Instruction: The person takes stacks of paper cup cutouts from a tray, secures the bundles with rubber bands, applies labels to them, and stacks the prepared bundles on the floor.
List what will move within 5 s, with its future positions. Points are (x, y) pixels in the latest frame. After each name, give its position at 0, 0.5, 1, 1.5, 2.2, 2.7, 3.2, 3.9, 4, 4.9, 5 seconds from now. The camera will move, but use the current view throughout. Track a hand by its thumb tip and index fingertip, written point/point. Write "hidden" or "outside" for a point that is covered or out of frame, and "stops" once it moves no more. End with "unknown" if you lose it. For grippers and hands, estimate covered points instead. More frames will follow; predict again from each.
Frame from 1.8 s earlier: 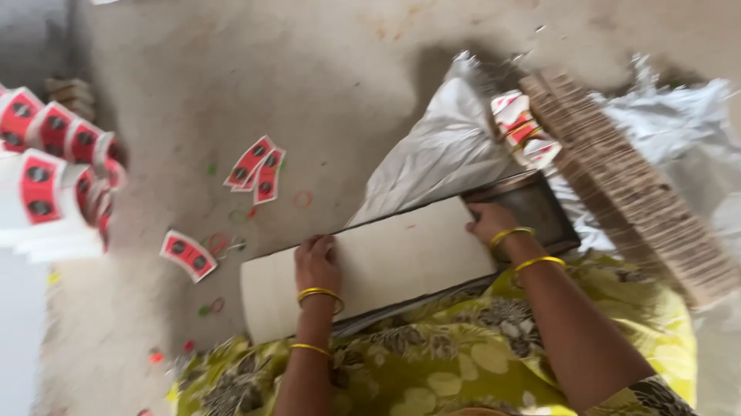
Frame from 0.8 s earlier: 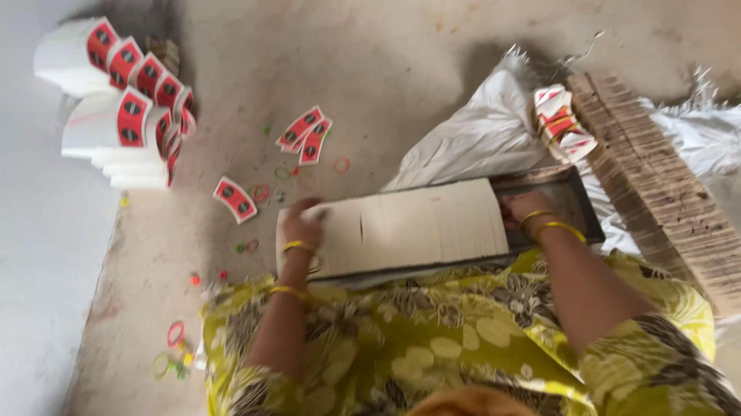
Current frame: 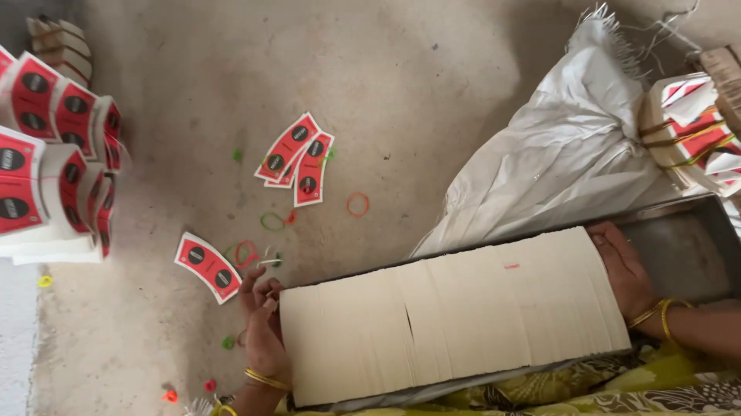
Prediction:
long row of white paper cup cutouts: (452, 317) (461, 314) (456, 314) (449, 309) (458, 295) (452, 303) (445, 298) (450, 288) (448, 293) (451, 321) (453, 318)
left hand: (273, 301)/(263, 266) (295, 291)/(291, 272) (386, 291)/(392, 276) (405, 294)/(397, 273) (285, 301)/(293, 286) (289, 333)/(282, 326) (301, 355)/(282, 338) (350, 333)/(291, 276) (354, 332)/(289, 281) (484, 262)/(498, 249) (487, 262)/(498, 248)
right hand: (595, 237)/(578, 243) (585, 244)/(572, 241) (584, 239)/(580, 235) (585, 240)/(584, 237) (580, 266)/(604, 268) (573, 279)/(601, 270) (582, 289)/(585, 270) (582, 269)/(597, 249) (583, 278)/(595, 255) (587, 294)/(606, 273) (589, 297)/(605, 276)

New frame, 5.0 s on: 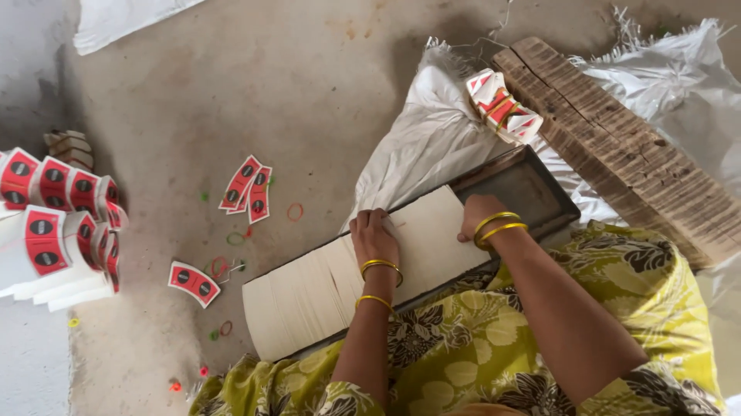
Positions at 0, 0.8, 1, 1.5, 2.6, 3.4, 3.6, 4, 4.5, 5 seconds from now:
long row of white paper cup cutouts: (364, 273) (357, 273) (351, 263) (349, 270) (348, 283) (342, 286) (342, 286) (340, 284) (337, 285) (344, 281)
left hand: (379, 226)/(385, 216) (420, 288)/(400, 212) (417, 282)/(397, 209) (412, 217)/(407, 201) (407, 207)/(413, 199) (418, 203)/(428, 194) (421, 202)/(430, 193) (447, 204)/(423, 171) (458, 206)/(420, 168) (455, 212)/(414, 165)
right hand: (459, 240)/(472, 225) (460, 238)/(475, 221) (456, 238)/(472, 221) (463, 228)/(463, 216) (460, 230)/(457, 213) (458, 234)/(456, 212) (459, 234)/(455, 213) (467, 252)/(463, 238) (461, 254)/(449, 212) (475, 238)/(468, 216)

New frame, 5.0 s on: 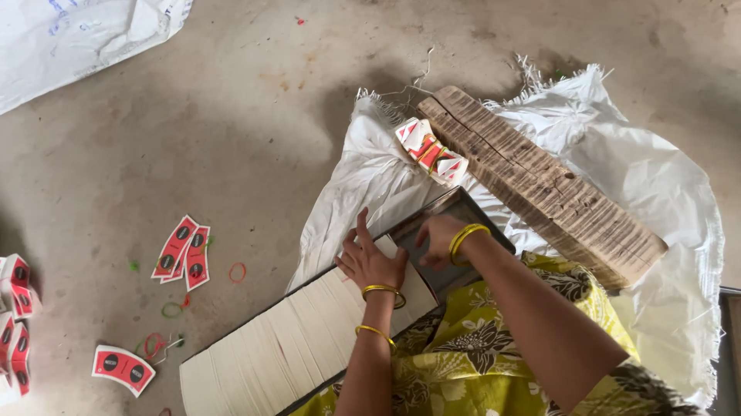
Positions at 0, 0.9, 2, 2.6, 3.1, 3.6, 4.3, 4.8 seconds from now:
long row of white paper cup cutouts: (306, 336) (308, 335) (311, 334) (350, 285) stops
crumpled rubber-banded bundle of red cutouts: (431, 153) (422, 154) (446, 237) (439, 264) stops
left hand: (405, 252)/(360, 212) (405, 255)/(361, 217) (403, 251)/(355, 217) (207, 369)/(175, 348) outside outside outside outside
right hand: (427, 274)/(419, 253) (411, 182)/(429, 143) (459, 245)/(422, 222) (381, 261)/(345, 228) (149, 355)/(146, 323) outside (2, 341)/outside outside

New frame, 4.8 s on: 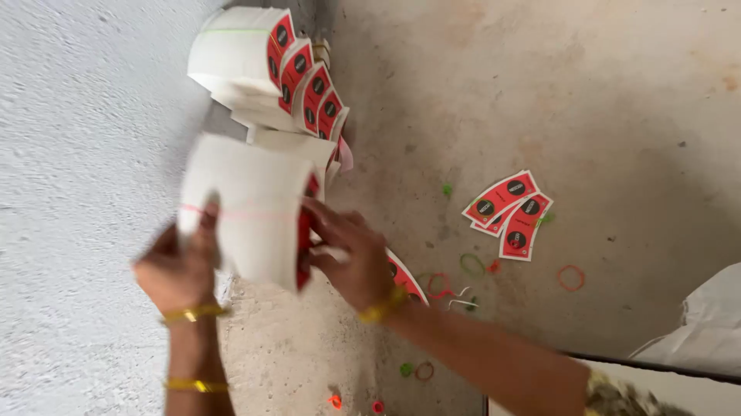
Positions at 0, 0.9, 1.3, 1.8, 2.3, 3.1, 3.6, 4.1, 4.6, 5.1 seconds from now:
stack of red cup cutouts with pink band: (249, 211) outside outside outside outside outside outside outside outside outside
left hand: (212, 210)/(195, 225) outside outside outside outside outside outside outside outside outside
right hand: (307, 259)/(308, 199) outside outside outside outside outside outside outside outside outside

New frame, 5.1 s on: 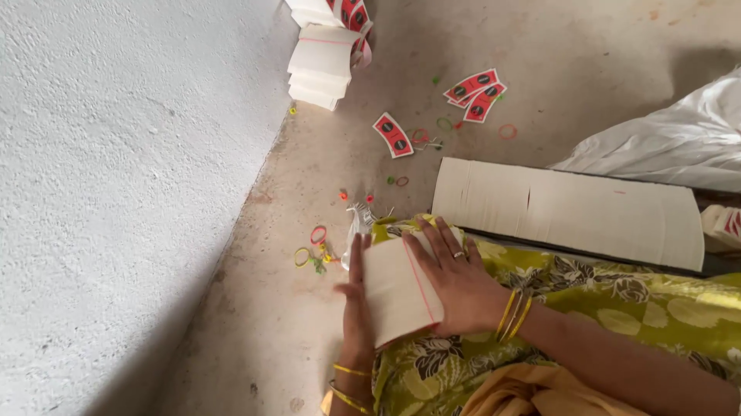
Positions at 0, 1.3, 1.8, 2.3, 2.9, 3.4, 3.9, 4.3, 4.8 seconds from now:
stack of red cup cutouts with pink band: (401, 288) (407, 290) (409, 263) (410, 254) (408, 293) (433, 298) (432, 299) (437, 291) (428, 283)
left hand: (319, 283)/(336, 239) (412, 275)/(380, 240) (413, 254)/(387, 225) (430, 246)/(385, 213) (436, 291)/(387, 237) (435, 356)/(420, 237) (434, 360)/(416, 247) (439, 350)/(423, 241) (428, 341)/(413, 232)
right hand: (426, 338)/(406, 232) (446, 345)/(393, 243) (434, 316)/(402, 227) (436, 302)/(404, 220) (448, 341)/(406, 245) (517, 239)/(506, 185) (474, 230)/(441, 195) (461, 208)/(420, 193) (459, 210)/(424, 198)

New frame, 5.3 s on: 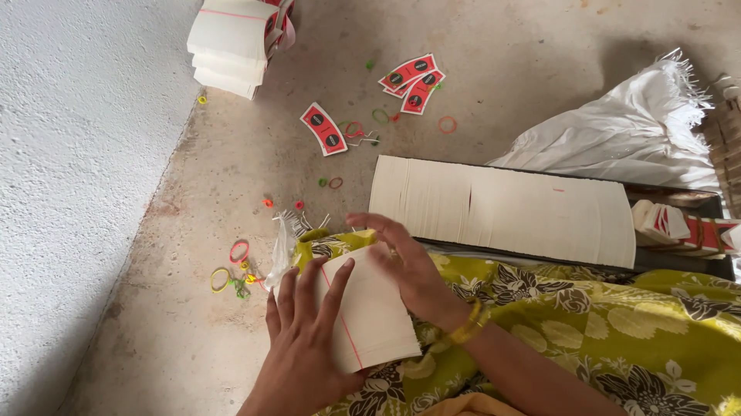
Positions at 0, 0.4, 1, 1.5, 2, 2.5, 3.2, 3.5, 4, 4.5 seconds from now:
stack of red cup cutouts with pink band: (366, 310) (339, 314) (350, 311) (348, 320) (341, 319) (352, 319) (350, 314) (354, 312) (469, 320) (515, 309)
left hand: (361, 379)/(349, 255) (340, 380)/(327, 251) (353, 378)/(338, 252) (371, 360)/(332, 250) (372, 363)/(330, 249) (364, 373)/(342, 247) (366, 374)/(344, 251) (366, 374)/(354, 246) (424, 337)/(420, 313) (503, 337)/(508, 316)
right hand: (364, 262)/(351, 219) (372, 363)/(344, 242) (384, 366)/(351, 251) (364, 366)/(350, 254) (367, 374)/(350, 249) (391, 366)/(356, 256) (390, 366)/(355, 249) (394, 363)/(352, 250) (480, 369)/(501, 247) (516, 350)/(555, 267)

